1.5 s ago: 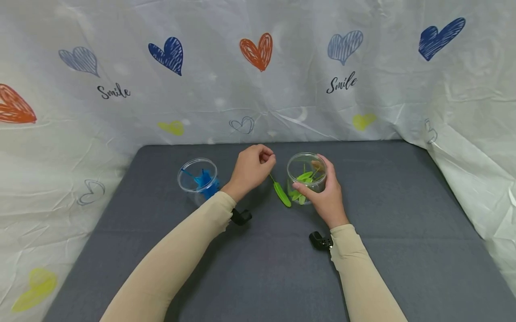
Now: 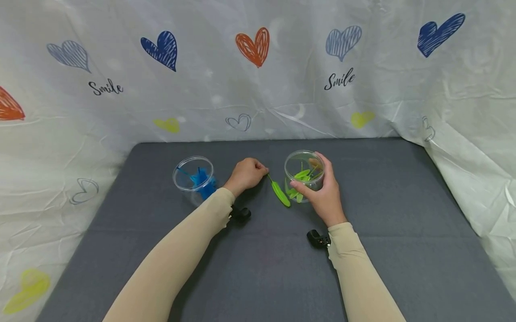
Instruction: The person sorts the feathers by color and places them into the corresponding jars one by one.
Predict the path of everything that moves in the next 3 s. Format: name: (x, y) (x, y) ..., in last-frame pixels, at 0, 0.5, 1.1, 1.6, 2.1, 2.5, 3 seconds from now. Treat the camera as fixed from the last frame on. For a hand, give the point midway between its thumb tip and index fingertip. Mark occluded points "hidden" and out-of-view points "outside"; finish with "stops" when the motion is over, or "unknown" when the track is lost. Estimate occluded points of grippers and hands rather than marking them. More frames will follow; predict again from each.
green feather: (281, 193) (281, 193) (282, 196) (285, 196) (277, 182) (285, 163) (298, 173)
left hand: (252, 174) (254, 175) (250, 182) (248, 181) (236, 164) (243, 153) (271, 165)

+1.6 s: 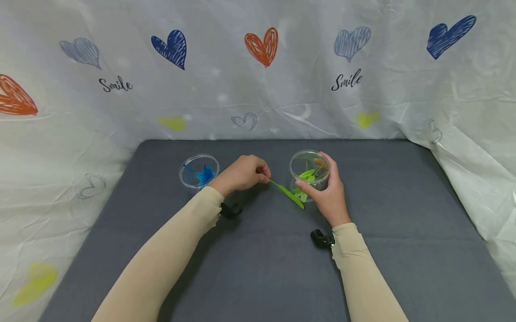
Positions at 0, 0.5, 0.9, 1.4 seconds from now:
green feather: (290, 195) (284, 182) (292, 163) (305, 173)
left hand: (254, 179) (242, 163) (250, 152) (277, 165)

